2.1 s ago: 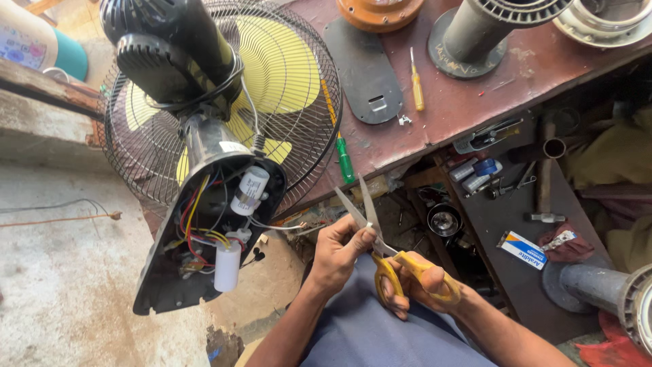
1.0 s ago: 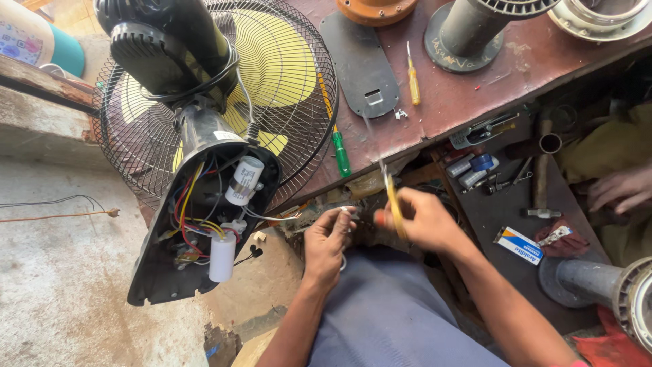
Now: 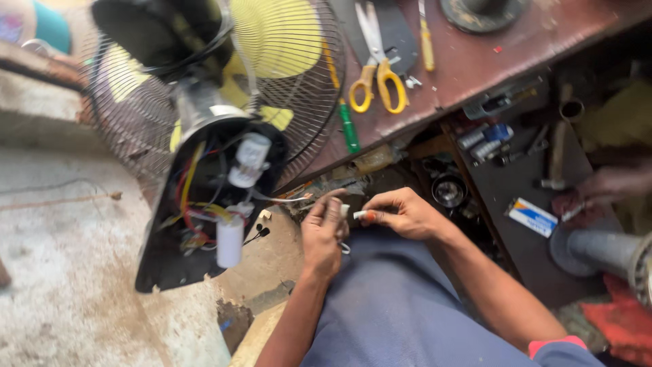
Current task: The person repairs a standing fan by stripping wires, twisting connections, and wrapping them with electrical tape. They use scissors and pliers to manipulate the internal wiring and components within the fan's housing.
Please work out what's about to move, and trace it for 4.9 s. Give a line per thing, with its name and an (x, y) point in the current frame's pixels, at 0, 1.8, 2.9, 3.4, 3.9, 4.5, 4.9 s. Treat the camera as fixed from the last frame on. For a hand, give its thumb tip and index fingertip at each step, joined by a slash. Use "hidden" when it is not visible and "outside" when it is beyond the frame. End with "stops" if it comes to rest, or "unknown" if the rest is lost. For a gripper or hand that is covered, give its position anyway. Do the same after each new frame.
short white insulating sleeve: (360, 215) (470, 276) (306, 319) (308, 282) (303, 286) hidden hidden
curled length of white sleeving: (344, 245) (431, 205) hidden hidden hidden hidden hidden
small metal ball bearing: hidden hidden hidden hidden hidden (434, 134) (420, 142)
left hand: (333, 201)/(343, 195) (427, 206)/(426, 207) (310, 311)/(304, 313) (308, 284)/(304, 285) (305, 285)/(300, 286) (311, 279)/(306, 280) (320, 269)/(314, 267)
right hand: (367, 218)/(362, 217) (473, 278)/(460, 283) (402, 136)/(410, 127) (400, 132)/(403, 123) (403, 126)/(404, 119) (434, 151)/(422, 135) (425, 155)/(413, 137)

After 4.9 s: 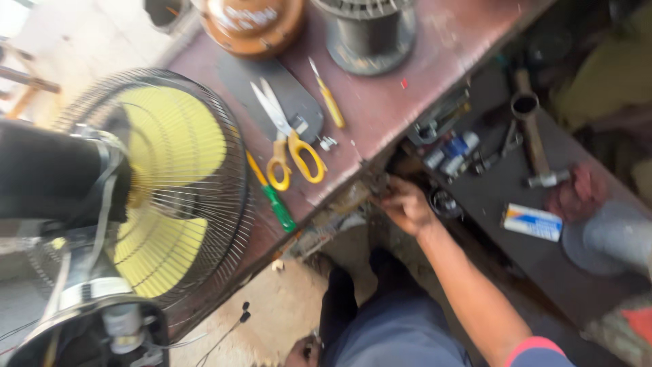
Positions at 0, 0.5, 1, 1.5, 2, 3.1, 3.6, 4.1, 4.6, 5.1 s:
short white insulating sleeve: hidden hidden (326, 322) (327, 325) (327, 324) (337, 302) (315, 309) (292, 316) (267, 323) (227, 336)
small metal ball bearing: (379, 183) (383, 208) (380, 216) hidden hidden (465, 192) stops
left hand: (320, 327)/(314, 324) (319, 320)/(314, 315) (328, 321)/(325, 316) (328, 325)/(325, 319) (328, 324)/(325, 318) (337, 305)/(335, 300) (312, 311)/(308, 310) (265, 322)/(261, 299) (266, 331)/(279, 323) outside
right hand: (391, 192)/(376, 173) (393, 199)/(370, 197) (390, 208)/(376, 207) (428, 204)/(430, 201) (471, 200)/(476, 188) (345, 299)/(340, 295) (320, 300)/(316, 297) (287, 309)/(287, 302) (266, 330)/(264, 323) (228, 332)/(226, 316)

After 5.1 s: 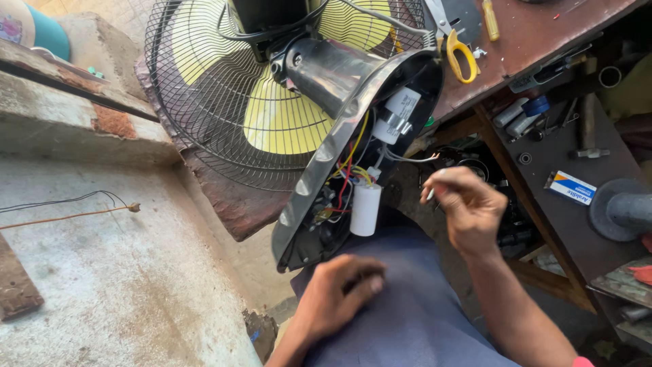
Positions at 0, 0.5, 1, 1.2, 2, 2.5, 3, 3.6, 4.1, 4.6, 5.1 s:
short white insulating sleeve: (431, 194) (445, 168) (502, 150) (472, 162) (515, 137) (462, 170) (471, 175) (471, 160) (471, 158) (469, 161) (452, 175)
left hand: (382, 284)/(383, 265) (443, 209)/(447, 177) (417, 195)/(437, 166) (426, 193)/(445, 162) (453, 177)/(457, 155) (450, 182)/(457, 160) (446, 177)/(447, 160) (450, 172)/(448, 158) (451, 172)/(449, 158) (449, 173)/(448, 158) (438, 181)/(449, 155)
right hand: (436, 189)/(433, 174) (442, 180)/(447, 165) (483, 172)/(496, 154) (460, 164)/(479, 156) (530, 140)/(524, 116) (465, 165)/(481, 154) (470, 147)/(459, 147) (495, 159)/(489, 145) (494, 160)/(488, 141) (489, 164)/(484, 145) (463, 173)/(471, 157)

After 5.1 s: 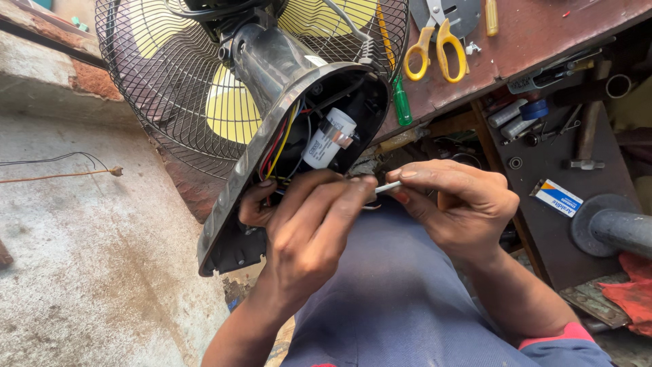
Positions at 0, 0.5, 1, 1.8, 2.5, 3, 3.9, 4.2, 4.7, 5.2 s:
short white insulating sleeve: (388, 188) (375, 188) (366, 188) (380, 196) (392, 202) stops
left hand: (362, 194)/(368, 169) (336, 199)/(340, 179) (330, 195)/(335, 180) (352, 206)/(368, 176) (356, 203)/(371, 184) (354, 191)/(363, 179) (406, 270)/(405, 254) (357, 267)/(348, 259) (309, 319)/(299, 314) (309, 291)/(296, 288)
right hand: (398, 188)/(407, 173) (380, 187)/(395, 173) (369, 189)/(378, 176) (390, 190)/(398, 181) (388, 205)/(384, 207) (431, 96)/(456, 65) (386, 202)/(386, 196) (380, 184)/(378, 178) (364, 161)/(372, 142) (396, 122)/(381, 119)

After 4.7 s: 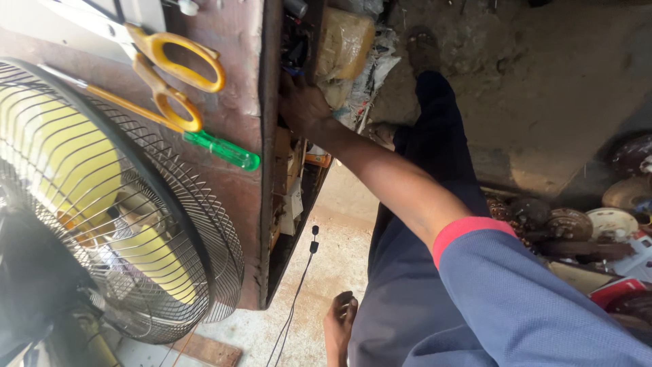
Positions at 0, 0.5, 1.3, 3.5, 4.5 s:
left hand: (352, 299)/(348, 292) (334, 280)/(330, 274) (330, 279)/(325, 271) (315, 269)/(313, 261) (324, 269)/(320, 261)
right hand: (290, 114)/(276, 83) (281, 18)/(268, 31) (289, 96)/(298, 82) (238, 78)/(229, 71) (277, 93)/(276, 90)

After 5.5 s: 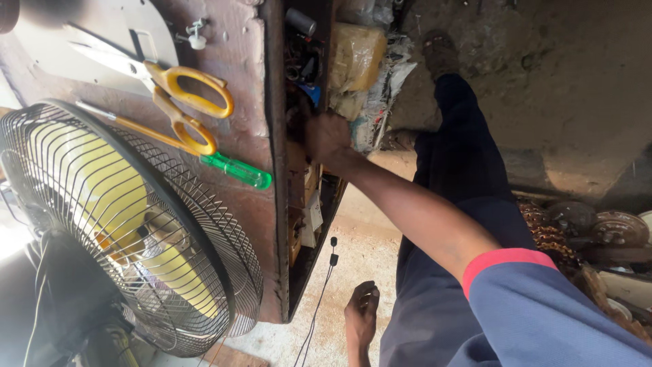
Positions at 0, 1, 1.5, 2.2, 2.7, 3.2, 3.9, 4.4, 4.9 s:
white insulating sleeve piece: hidden hidden hidden hidden hidden (298, 134) outside outside outside
left hand: (375, 291)/(370, 283) (387, 286)/(383, 277) (383, 265)/(382, 255) (380, 252)/(378, 245) (389, 239)/(383, 230) (329, 271)/(326, 253) outside outside outside
right hand: (309, 139)/(306, 113) (313, 111)/(314, 108) (291, 90)/(289, 83) (256, 118)/(245, 106) (242, 119)/(230, 113) (287, 117)/(280, 114) outside/(227, 365) outside outside

